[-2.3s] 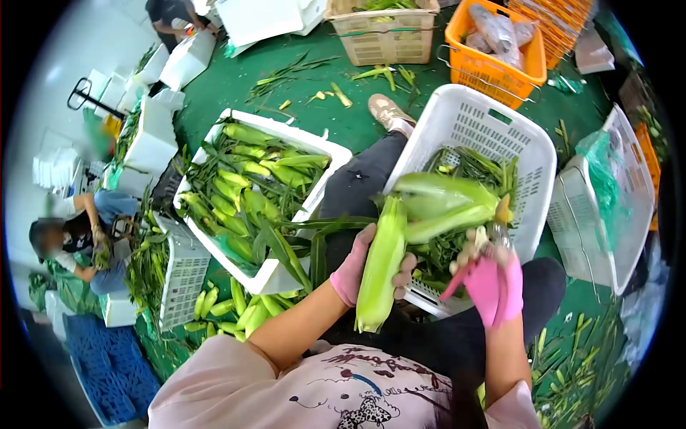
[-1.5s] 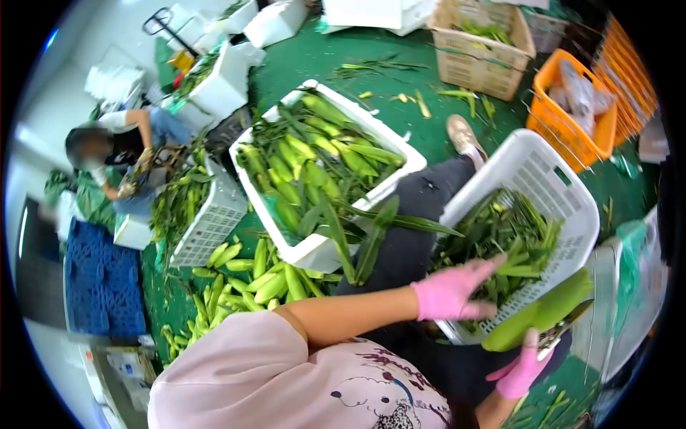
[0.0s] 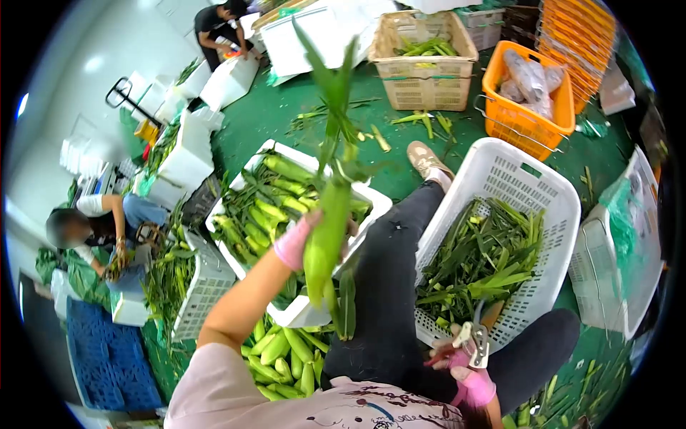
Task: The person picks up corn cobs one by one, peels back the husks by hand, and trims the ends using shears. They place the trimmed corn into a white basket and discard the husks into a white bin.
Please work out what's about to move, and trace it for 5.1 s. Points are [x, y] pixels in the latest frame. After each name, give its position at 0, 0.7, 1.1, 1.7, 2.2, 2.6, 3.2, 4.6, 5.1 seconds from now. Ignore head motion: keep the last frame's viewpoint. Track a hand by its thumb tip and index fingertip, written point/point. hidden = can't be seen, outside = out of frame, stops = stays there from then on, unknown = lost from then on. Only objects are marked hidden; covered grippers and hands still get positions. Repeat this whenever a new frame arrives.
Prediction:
metal shears with red handles: [476, 343] [482, 340] [472, 356] [476, 366] [473, 339] [510, 359] [492, 313] [481, 346] [470, 347]
corn cob with broad leaves: [327, 234] [407, 329] [439, 302] [452, 264] [458, 284] [409, 302] [423, 347] hidden hidden
left hand: [318, 209]/[350, 221] [414, 330]/[432, 326] [439, 306]/[448, 299] [445, 235]/[457, 231] [437, 267]/[452, 261] [404, 262]/[451, 279] [424, 362]/[441, 329] [373, 222]/[383, 216] [316, 231]/[330, 217]
right hand: [457, 372]/[456, 328] [470, 360]/[477, 320] [454, 384]/[456, 348] [452, 390]/[463, 354] [455, 342]/[484, 317] [505, 391]/[479, 370] [471, 327]/[464, 317] [483, 350]/[473, 341] [474, 351]/[461, 346]

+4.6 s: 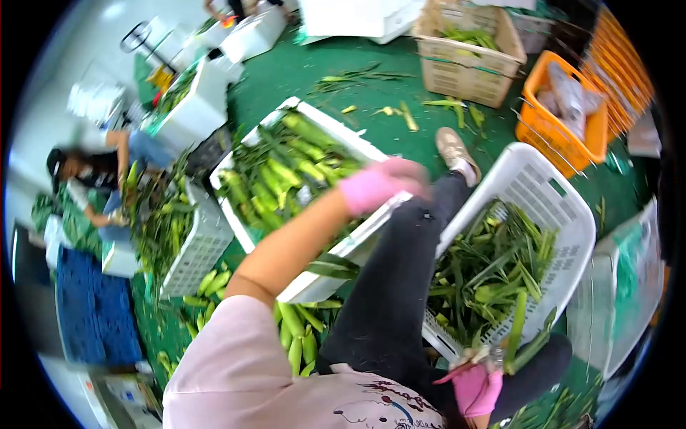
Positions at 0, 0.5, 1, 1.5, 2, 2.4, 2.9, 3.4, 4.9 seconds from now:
metal shears with red handles: [488, 358] [476, 356] [486, 358] [502, 358] [481, 377] [483, 341] [493, 395] [500, 329] [501, 329]
corn cob in green husk: hidden hidden [437, 284] [466, 330] [501, 268] [485, 295] [440, 321] [436, 329] hidden
left hand: [409, 209]/[418, 204] [332, 203]/[350, 191] [458, 238]/[465, 257] [466, 348]/[483, 301] [496, 245]/[500, 236] [460, 274]/[473, 267] [438, 271]/[472, 299] [440, 299]/[456, 298] [246, 328]/[247, 327]
right hand: [490, 362]/[480, 351] [480, 361]/[466, 352] [464, 378]/[486, 336] [488, 372]/[502, 337] [456, 399]/[472, 364] [466, 347]/[489, 324] [497, 420]/[461, 390] [485, 337]/[488, 321] [487, 338]/[490, 314]

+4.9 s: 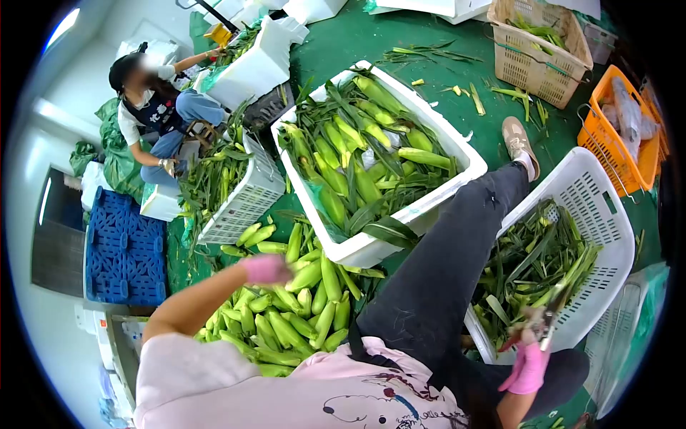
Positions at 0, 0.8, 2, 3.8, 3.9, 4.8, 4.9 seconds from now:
metal shears with red handles: [544, 327] [506, 346] [524, 375] [492, 335] [496, 337] [510, 348] [498, 366]
slim green corn cob: hidden [324, 187] [522, 330] hidden hidden hidden hidden
large corn cob with long leaves: hidden hidden hidden hidden hidden [420, 207] [459, 266]
left hand: [288, 283]/[289, 282] [343, 179]/[340, 159] [524, 352]/[532, 321] [290, 294]/[292, 292] [324, 202]/[333, 200] [453, 172]/[458, 172] [511, 249]/[510, 245]
right hand: [532, 333]/[536, 311] [487, 367]/[489, 328] [499, 396]/[517, 358] [511, 333]/[497, 326] [516, 335]/[502, 327] [483, 362]/[503, 329] [468, 384]/[500, 337]

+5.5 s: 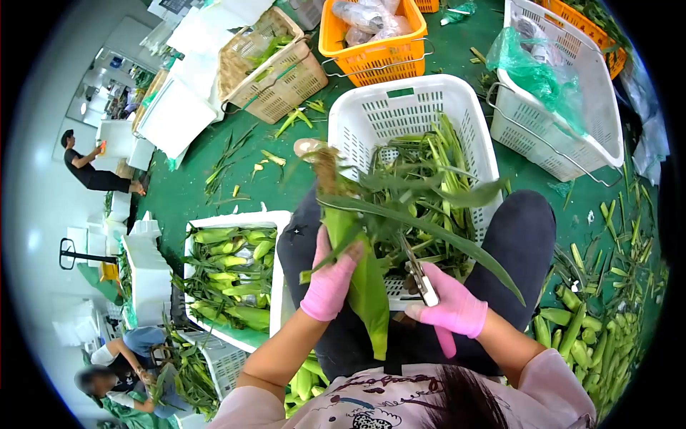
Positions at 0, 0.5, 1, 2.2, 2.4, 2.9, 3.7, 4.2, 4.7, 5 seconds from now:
metal shears with red handles: [420, 279] [411, 312] [433, 268] [436, 274] [427, 324] [406, 287] [408, 267] [407, 298] [430, 218] [415, 242]
large corn cob with long leaves: [357, 266] [349, 278] [337, 311] [358, 307] [293, 272] [347, 249] [358, 245] [323, 262] [337, 284] [308, 310]
left hand: [355, 247]/[339, 221] [359, 257]/[350, 233] [349, 281]/[357, 258] [355, 338]/[365, 294] [318, 305]/[312, 256] [292, 250]/[313, 237] [305, 245]/[327, 230] [308, 227]/[340, 222] [320, 274]/[347, 257] [283, 301]/[310, 282]
right hand: [408, 314]/[409, 274] [398, 343]/[394, 314] [415, 302]/[422, 264] [418, 311]/[414, 287] [419, 362]/[403, 322] [387, 311]/[412, 261] [401, 274]/[410, 245] [404, 323]/[390, 317] [410, 227]/[406, 228] [397, 263]/[400, 245]

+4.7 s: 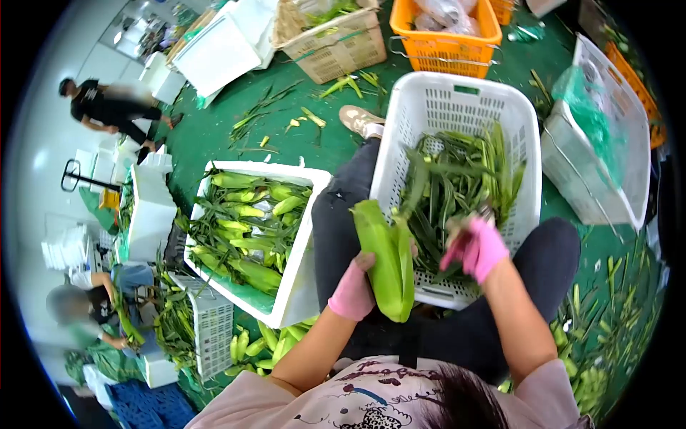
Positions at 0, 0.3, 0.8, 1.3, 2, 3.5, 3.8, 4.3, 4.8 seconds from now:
metal shears with red handles: [482, 218] [466, 237] [431, 291] [456, 308] [418, 272] [437, 283] [421, 337] [428, 274] [411, 302]
large corn cob with long leaves: [386, 261] [344, 282] hidden hidden hidden hidden hidden hidden hidden
tapered corn cob in green husk: [255, 272] [255, 272] [255, 272] [261, 268] [382, 267] [399, 241] [375, 244] [347, 289] hidden
left hand: [375, 246]/[399, 235] [320, 267]/[352, 253] outside [253, 254]/[249, 264] [399, 256]/[393, 230] [364, 213]/[391, 220] [363, 201]/[401, 202] [356, 312]/[337, 262] [287, 415]/[282, 413]
right hand: [463, 221]/[456, 221] [444, 253]/[448, 236] [436, 287]/[422, 295] [449, 333]/[429, 305] [406, 293]/[433, 243] [436, 271]/[455, 240] [415, 362]/[409, 347] [422, 285]/[412, 283] [419, 276]/[411, 291]

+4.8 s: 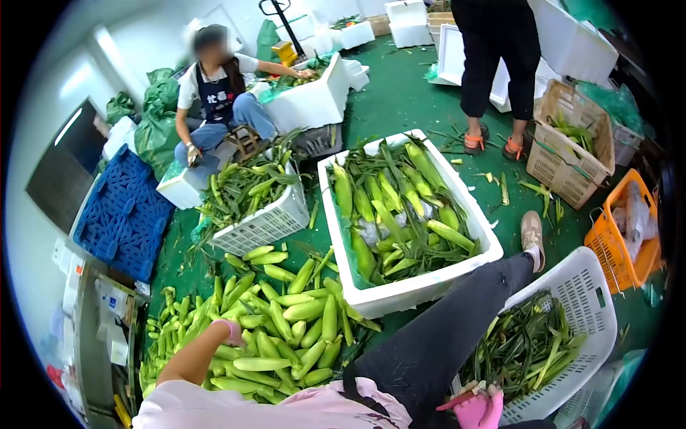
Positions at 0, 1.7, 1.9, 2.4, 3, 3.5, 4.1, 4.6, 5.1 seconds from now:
metal shears with red handles: [472, 394] hidden [479, 423] [508, 397] [495, 416] [508, 390] [507, 390] [502, 415] hidden
leafy corn cob with brown silk: hidden [440, 299] [501, 348] [510, 353] [476, 381] [497, 353] [523, 341] [447, 375] [503, 296]
left hand: [247, 349]/[243, 341] [456, 288]/[474, 292] [518, 335]/[519, 329] [519, 366]/[530, 324] [500, 380]/[492, 385] [498, 372]/[515, 335] [510, 374]/[524, 331] [470, 386]/[470, 399] [494, 266]/[511, 269]
right hand: [495, 384]/[481, 387] [461, 425]/[451, 398] outside/[467, 406] [482, 421]/[500, 383] [482, 426]/[495, 403] [485, 401]/[523, 376] [480, 408]/[500, 375] [484, 423]/[495, 391] [457, 428]/[477, 397]

